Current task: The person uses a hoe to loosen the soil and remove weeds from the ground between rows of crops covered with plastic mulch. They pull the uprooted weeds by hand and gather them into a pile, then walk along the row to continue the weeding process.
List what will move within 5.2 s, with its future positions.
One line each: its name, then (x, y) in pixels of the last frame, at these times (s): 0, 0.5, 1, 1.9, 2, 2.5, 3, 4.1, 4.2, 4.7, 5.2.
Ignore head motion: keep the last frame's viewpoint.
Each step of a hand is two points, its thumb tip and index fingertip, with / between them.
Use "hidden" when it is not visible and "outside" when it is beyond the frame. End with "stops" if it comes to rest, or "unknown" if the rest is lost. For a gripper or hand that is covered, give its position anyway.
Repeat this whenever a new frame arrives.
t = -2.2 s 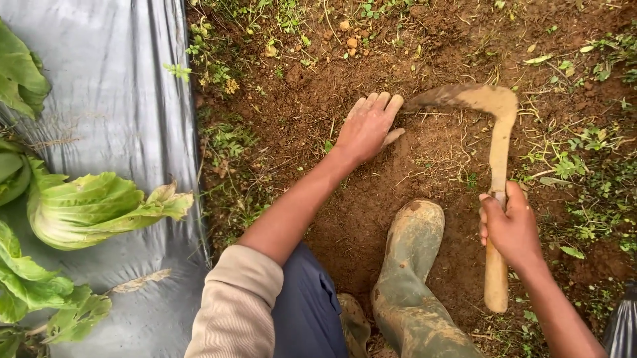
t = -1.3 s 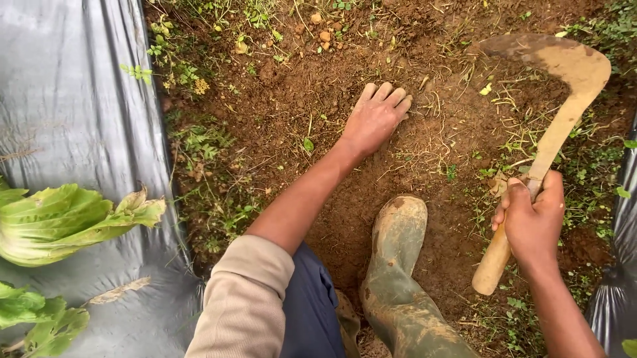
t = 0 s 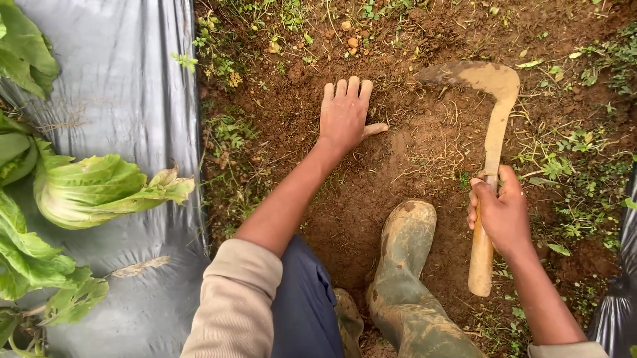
curved sickle-like hand hoe with wooden handle: (494, 151) (505, 157) (445, 162) (440, 144) (445, 156) (462, 146) (486, 127) (438, 148) (453, 139) (448, 156) (527, 129)
left hand: (391, 127)/(363, 86) (367, 102)/(369, 86) (353, 110)/(348, 109) (360, 122)/(352, 95) (370, 136)/(364, 94) (372, 132)/(378, 104) (367, 133)/(368, 111) (369, 165)/(376, 131) (370, 170)/(377, 135) (369, 167)/(379, 135) (394, 142)/(405, 108)
right hand: (477, 184)/(478, 181) (491, 190)/(489, 189) (446, 192)/(445, 186) (437, 172)/(438, 173) (443, 185)/(445, 185) (460, 180)/(463, 171) (463, 168)/(467, 165) (446, 172)/(444, 167) (459, 164)/(460, 162) (451, 184)/(453, 184) (502, 166)/(510, 163)

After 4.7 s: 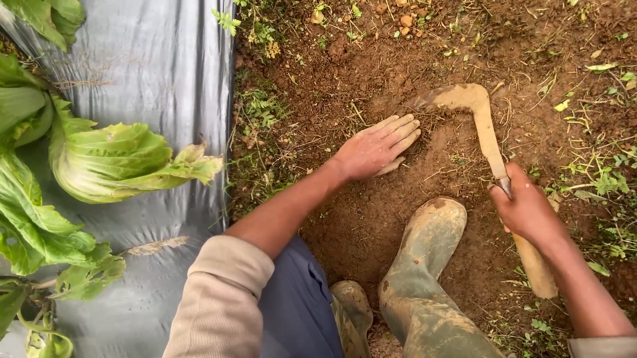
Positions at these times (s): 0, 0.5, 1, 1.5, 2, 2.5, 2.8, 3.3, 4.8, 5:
curved sickle-like hand hoe with wooden handle: (495, 161) (599, 142) (611, 157) (615, 160) (602, 172) (615, 176) outside outside outside outside
left hand: (404, 163)/(421, 130) (435, 139)/(454, 103) (425, 106)/(425, 110) (479, 59)/(467, 9) (408, 127)/(407, 128) (454, 43)/(456, 39) (407, 63)/(408, 57) outside outside unknown
right hand: (494, 192)/(496, 191) (560, 179)/(571, 178) (567, 194)/(579, 190) (570, 197)/(583, 195) (563, 205)/(572, 205) (571, 206)/(582, 206) (594, 188)/(604, 185) outside outside outside

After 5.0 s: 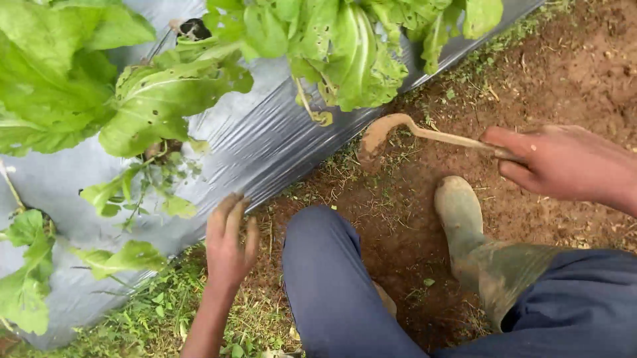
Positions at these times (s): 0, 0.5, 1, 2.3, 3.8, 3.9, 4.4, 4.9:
curved sickle-like hand hoe with wooden handle: (473, 144) (636, 142) (490, 139) (503, 153) (408, 203) (409, 205) (409, 218) (405, 212)
left hand: (255, 222)/(249, 205) (322, 111)/(297, 74) (321, 101)/(301, 66) (310, 110)/(289, 82) (319, 115)/(288, 82) (318, 114)/(288, 82) (310, 109)/(285, 78) (304, 109)/(282, 87)
right hand: (505, 168)/(495, 154) (616, 158)/(616, 165) (483, 151)/(478, 152) (484, 166)/(481, 169) (408, 213)/(404, 219) (408, 218)/(405, 223) (408, 229)/(407, 236) (404, 223)/(403, 231)

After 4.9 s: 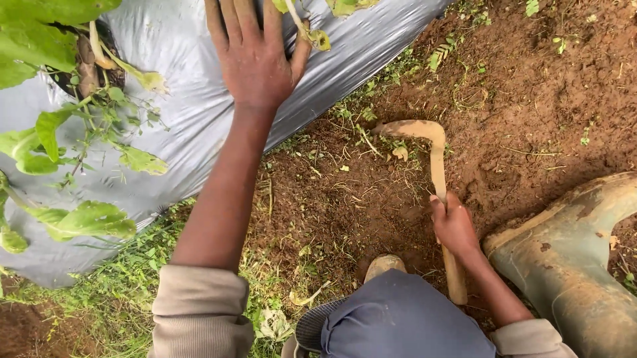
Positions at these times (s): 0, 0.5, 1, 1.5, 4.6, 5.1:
curved sickle-like hand hoe with wooden handle: (439, 183) (428, 191) (439, 188) (438, 205) hidden hidden
left hand: (304, 28)/outside (347, 79)/(335, 52) (381, 183)/(379, 161) (392, 190)/(397, 168) (425, 171)/(415, 177) (347, 182)/(336, 179)
right hand: (435, 197)/(432, 206) (425, 211)/(424, 218) (442, 208)/(444, 204) (441, 222)/(445, 220) unknown

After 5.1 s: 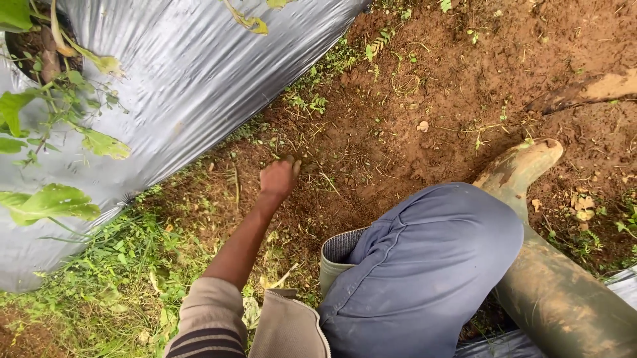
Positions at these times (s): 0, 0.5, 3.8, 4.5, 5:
curved sickle-like hand hoe with wooden handle: hidden (608, 125) outside (162, 56) (167, 50)
left hand: (301, 166)/(292, 165) (340, 151)/(327, 133) (305, 166)/(292, 193) (243, 266)/(245, 269) unknown

